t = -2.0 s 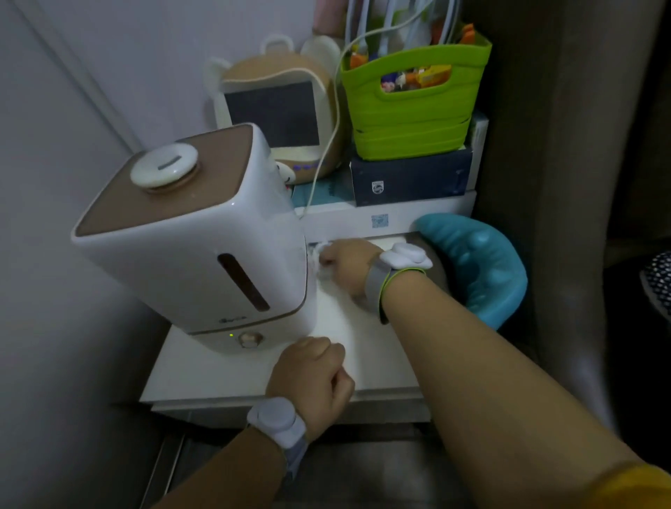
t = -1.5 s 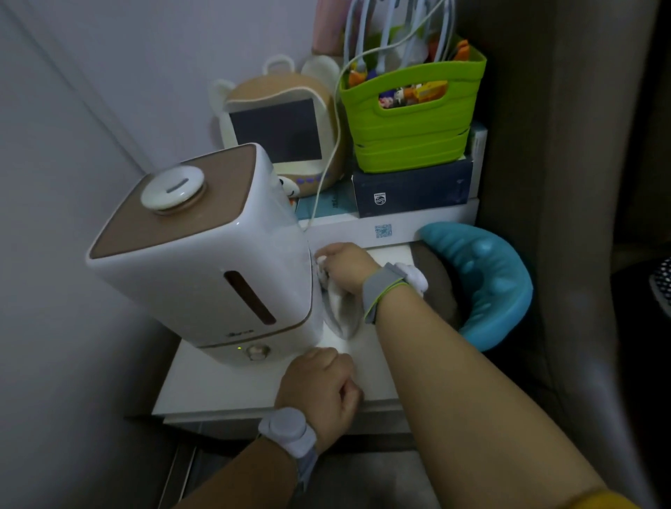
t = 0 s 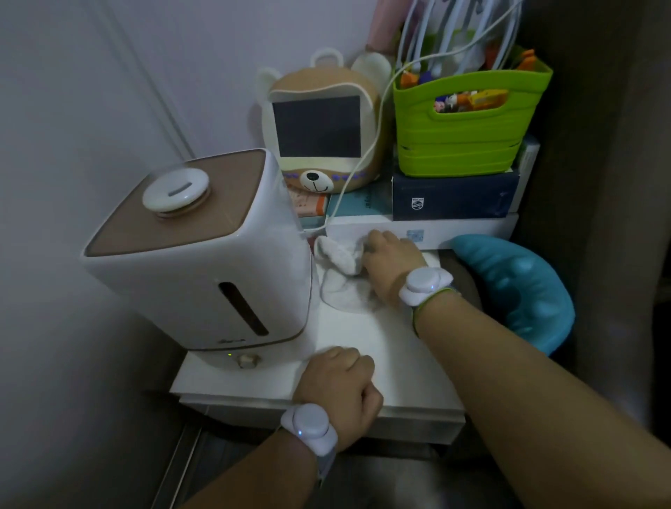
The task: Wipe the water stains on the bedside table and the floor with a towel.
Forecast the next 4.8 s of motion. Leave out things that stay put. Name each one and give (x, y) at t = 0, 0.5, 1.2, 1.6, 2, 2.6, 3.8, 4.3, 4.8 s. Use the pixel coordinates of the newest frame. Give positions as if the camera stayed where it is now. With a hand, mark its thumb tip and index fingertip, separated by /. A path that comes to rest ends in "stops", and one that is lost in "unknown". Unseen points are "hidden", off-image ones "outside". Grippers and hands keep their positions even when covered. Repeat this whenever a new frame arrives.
white towel: (344, 273) (325, 269) (332, 270) (411, 262) (377, 334) (342, 368) hidden hidden (362, 445)
left hand: (364, 385)/(356, 389) (373, 391)/(361, 389) (368, 386)/(356, 386) (366, 384)/(355, 391) (355, 405)/(344, 411) (241, 466)/(242, 451) (204, 500)/(209, 491) (238, 433)/(229, 430) (250, 427)/(243, 422)
right hand: (369, 276)/(362, 256) (302, 235)/(294, 231) (322, 280)/(328, 284) (383, 288)/(403, 263) (361, 404)/(344, 363) (337, 429)/(330, 399) unknown

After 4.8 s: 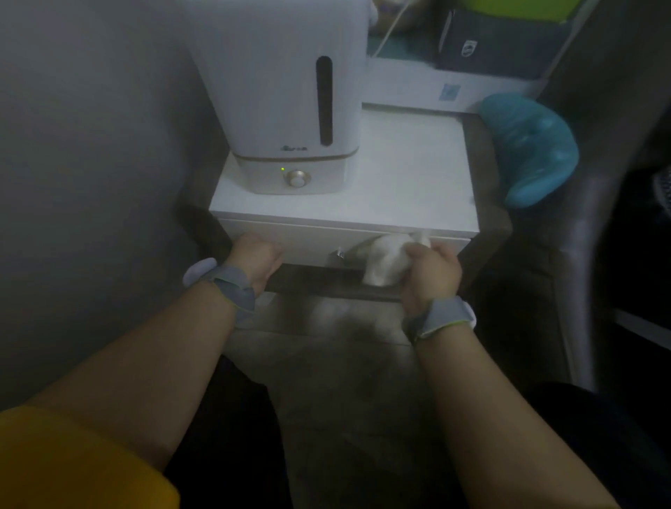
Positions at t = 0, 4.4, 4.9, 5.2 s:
white towel: (389, 258) (401, 296) (261, 316) (286, 310)
left hand: (286, 248)/(283, 240) (332, 334)/(335, 333) unknown
right hand: (403, 251)/(415, 248) (407, 291)/(418, 284) (278, 327)/(275, 311) unknown

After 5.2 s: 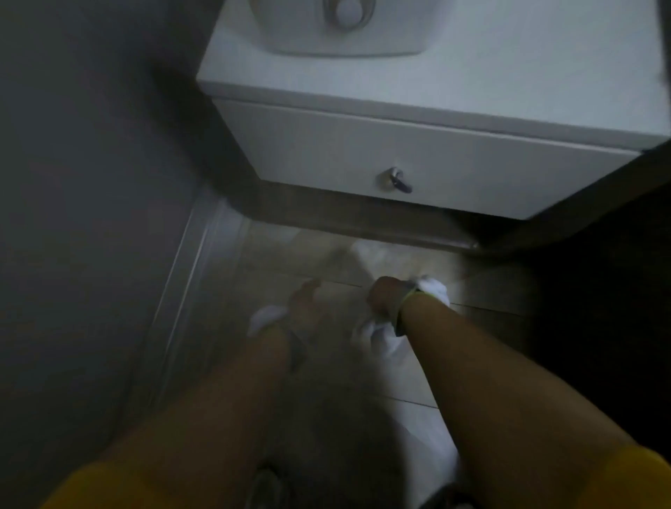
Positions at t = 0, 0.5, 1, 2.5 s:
white towel: (314, 250) outside hidden hidden

